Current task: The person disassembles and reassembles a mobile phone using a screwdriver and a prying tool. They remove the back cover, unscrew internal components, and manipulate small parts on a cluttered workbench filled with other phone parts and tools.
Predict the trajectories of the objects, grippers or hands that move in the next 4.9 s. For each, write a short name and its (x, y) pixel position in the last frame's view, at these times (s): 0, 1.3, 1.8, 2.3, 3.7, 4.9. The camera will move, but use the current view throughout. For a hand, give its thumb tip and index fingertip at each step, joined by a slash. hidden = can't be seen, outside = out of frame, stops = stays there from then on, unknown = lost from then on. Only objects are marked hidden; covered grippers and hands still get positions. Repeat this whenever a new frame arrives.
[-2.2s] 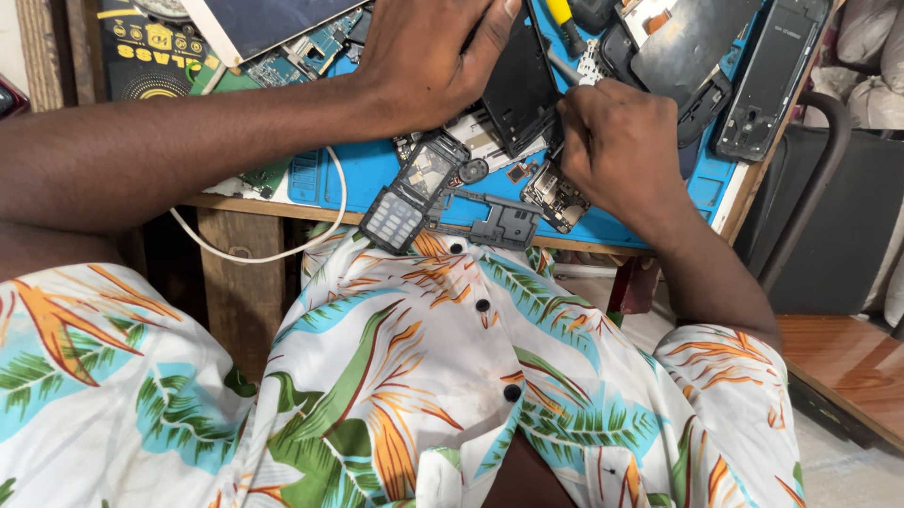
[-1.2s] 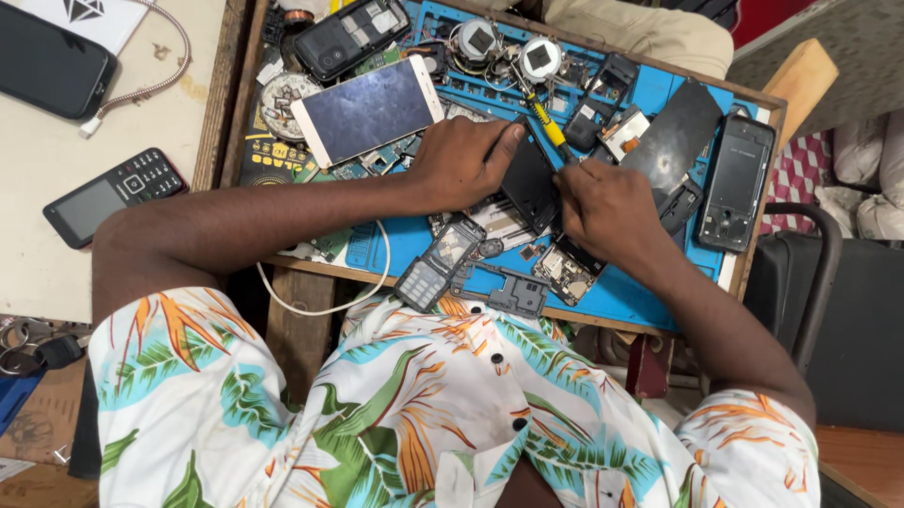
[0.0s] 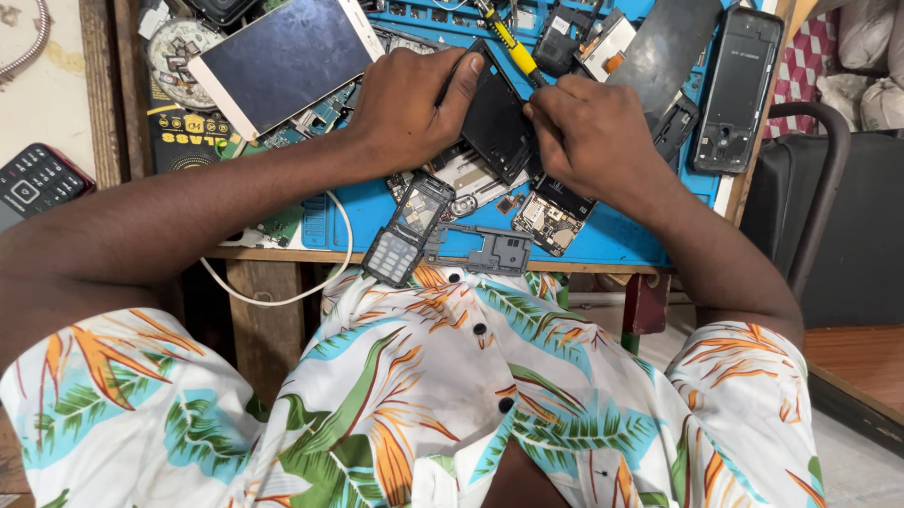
black phone frame: (494, 116) (497, 120) (498, 123) (495, 129) (519, 100) (504, 114)
left hand: (478, 64)/(460, 91) (481, 72)/(462, 96) (486, 74)/(473, 88) (488, 81)/(469, 100) (508, 133)/(491, 102) (484, 182)/(508, 51)
right hand: (533, 116)/(541, 113) (527, 108)/(530, 104) (518, 99)/(521, 88) (531, 116)/(529, 103) (563, 67)/(561, 58) (522, 87)/(533, 81)

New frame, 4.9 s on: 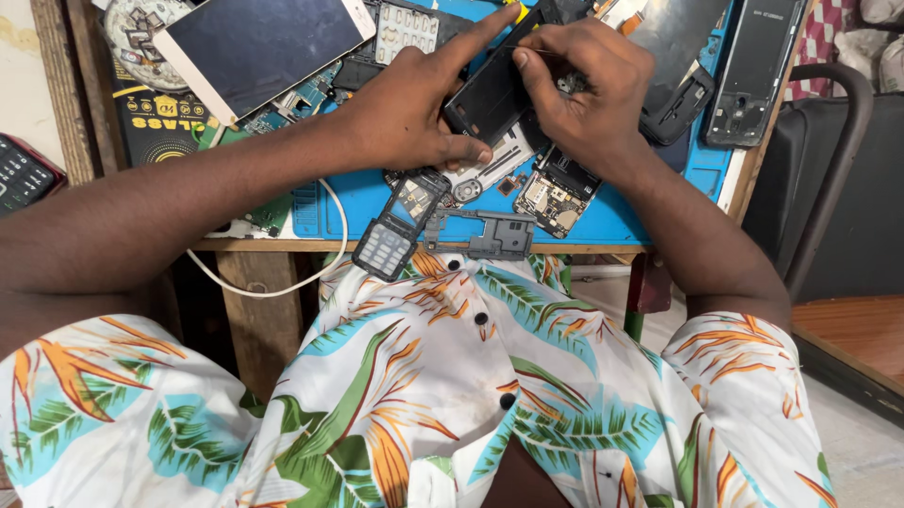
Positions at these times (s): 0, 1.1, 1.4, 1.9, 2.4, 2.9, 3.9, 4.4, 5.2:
black phone frame: (503, 82) (505, 81) (505, 82) (505, 83) (505, 85) (512, 69) (520, 61) stops
thin metal prying pin: (545, 52) (539, 63) (533, 67) (544, 53) (544, 49) (512, 90) (516, 74) (515, 71) (483, 89)
left hand: (482, 158)/(507, 8) (486, 148)/(517, 13) (486, 149)/(515, 15) (488, 147)/(512, 16) (489, 147)/(510, 23) (486, 153)/(506, 22) (496, 144)/(508, 19) stops
right hand: (523, 50)/(535, 43) (523, 59)/(540, 61) (520, 62)/(534, 64) (527, 51)/(540, 51) (531, 44)/(541, 42) (498, 87)/(513, 86) (504, 73)/(519, 71) (505, 74)/(519, 73) (483, 101)/(495, 98)

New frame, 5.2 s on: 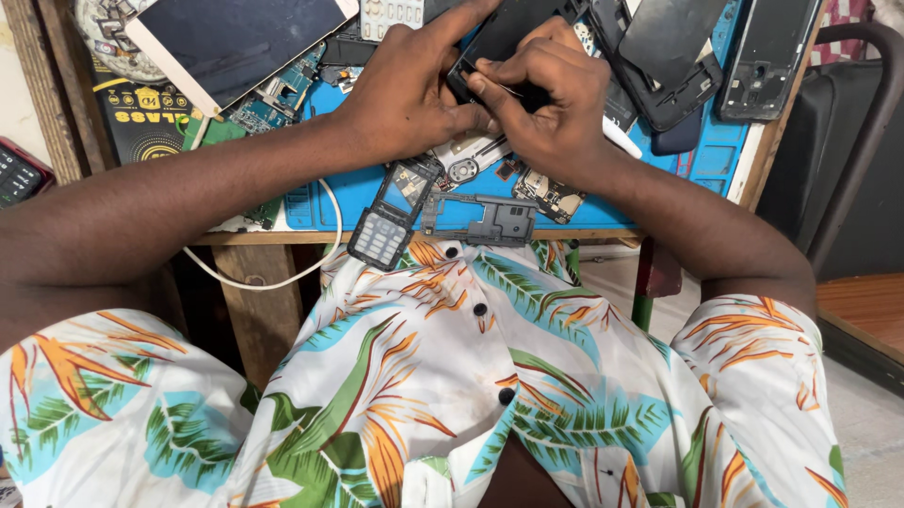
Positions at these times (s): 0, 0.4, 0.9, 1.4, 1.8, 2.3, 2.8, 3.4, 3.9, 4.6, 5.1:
black phone frame: (511, 34) (513, 29) (512, 25) (514, 37) (528, 21) stops
thin metal prying pin: (477, 68) (486, 58) (497, 45) (507, 58) hidden hidden hidden hidden hidden hidden hidden
left hand: (492, 123)/outside (498, 124)/outside (494, 120)/outside (495, 125)/outside (499, 95)/(499, 16) (494, 92)/(501, 41) (493, 91)/(492, 60) (481, 54)/(473, 56) (479, 38)/(489, 7) (477, 12)/outside (483, 17)/outside
right hand: (478, 81)/(491, 78) (493, 55)/(510, 55) (492, 59)/(507, 60) (514, 69)/(521, 54) (584, 46)/(569, 46) (508, 142)/(504, 125) (506, 136)/(501, 120) (491, 115)/(488, 99) (494, 109)/(489, 91) (492, 114)/(486, 96) (496, 116)/(492, 98)

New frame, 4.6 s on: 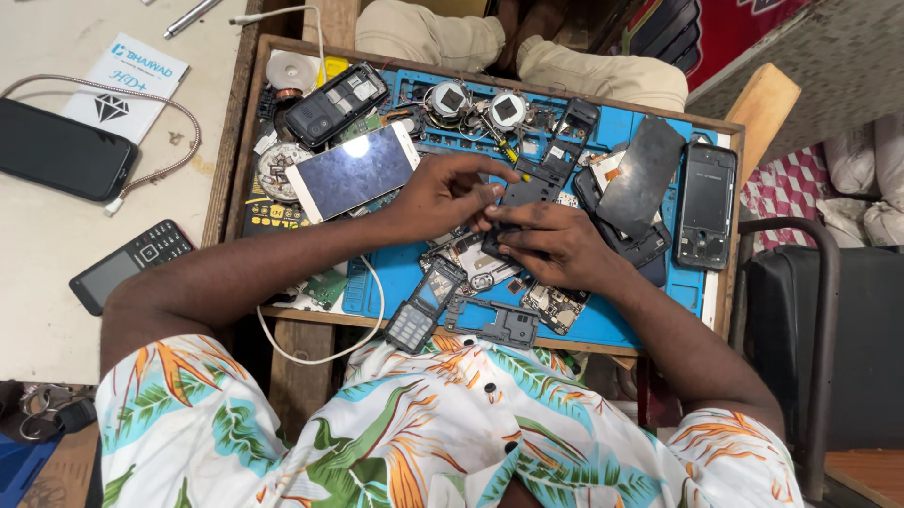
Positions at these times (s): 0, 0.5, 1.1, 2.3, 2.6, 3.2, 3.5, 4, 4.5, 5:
black phone frame: (528, 195) (528, 195) (528, 195) (511, 206) (512, 204) (512, 214) (512, 213) stops
left hand: (501, 194)/(516, 181) (505, 197)/(523, 181) (489, 224)/(505, 200) (486, 228)/(492, 212) (489, 227)/(500, 205) (488, 240)/(499, 198) (487, 268)/(505, 196) stops
right hand: (508, 255)/(505, 243) (512, 256)/(509, 244) (521, 236)/(523, 228) (515, 229)/(519, 222) (519, 224)/(524, 217) (525, 215)/(526, 207) (525, 217)/(527, 209) (514, 234)/(515, 228) (518, 235)/(515, 228) (517, 242)/(519, 237)

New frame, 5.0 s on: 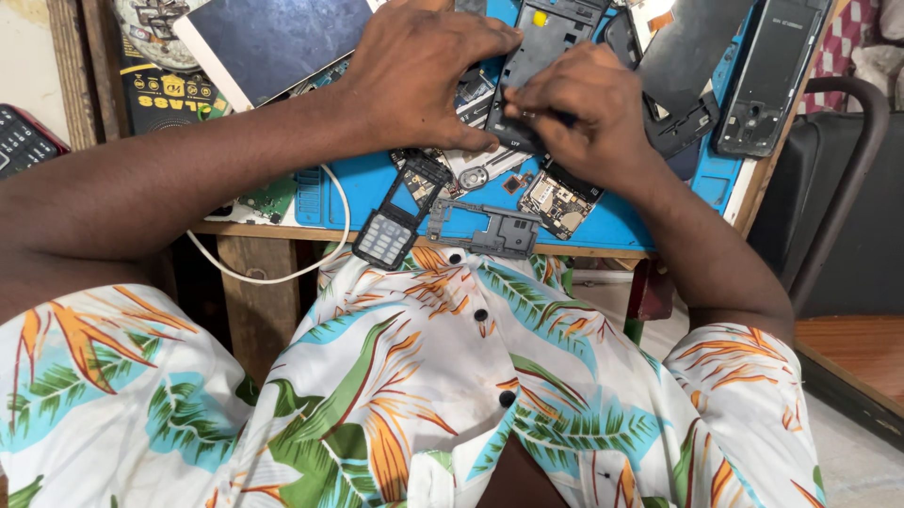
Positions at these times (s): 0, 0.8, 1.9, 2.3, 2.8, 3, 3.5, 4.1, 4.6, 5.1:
black phone frame: (534, 59) (536, 52) (558, 37) (542, 30) stops
thin metal prying pin: hidden hidden hidden hidden (527, 74) (526, 70) (561, 52) hidden hidden hidden
left hand: (486, 145)/(509, 44) (485, 140)/(509, 44) (484, 136)/(529, 22) (505, 108)/(516, 53) (506, 97)/(509, 67) (496, 90)/(493, 70) (497, 79)/(489, 59) (489, 69)/(513, 47) (506, 57)/(503, 68) (502, 68)/(505, 65)
right hand: (520, 109)/(525, 103) (521, 96)/(530, 89) (534, 100)/(535, 83) (542, 90)/(538, 73) (543, 87)/(541, 66) (545, 85)/(547, 67) (590, 56)/(592, 45) (531, 165)/(525, 154) (526, 156)/(513, 142) (523, 154)/(510, 142)

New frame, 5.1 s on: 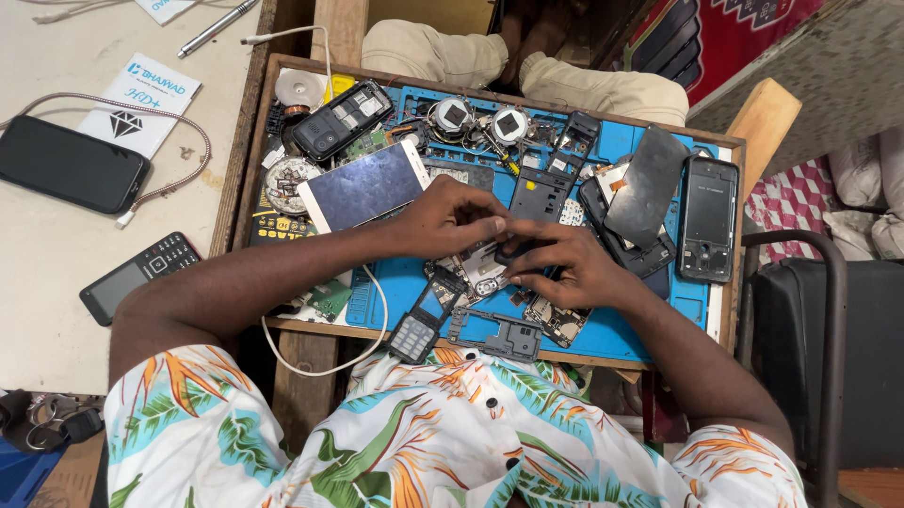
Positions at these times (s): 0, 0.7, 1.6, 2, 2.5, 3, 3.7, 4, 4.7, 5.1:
left hand: (500, 226)/(504, 226) (500, 230)/(501, 226) (497, 231)/(500, 229) (496, 220)/(500, 227) (491, 233)/(507, 214) (500, 237)/(502, 218) (484, 240)/(491, 236) (489, 232)/(490, 237) (495, 294)/(513, 218) (508, 286)/(519, 204)
right hand: (521, 283)/(510, 274) (522, 284)/(511, 274) (521, 284)/(510, 275) (523, 283)/(511, 272) (523, 286)/(511, 276) (522, 278)/(502, 269) (502, 279)/(487, 273) (500, 278)/(487, 268) (569, 218)/(575, 212) (564, 218)/(570, 212)

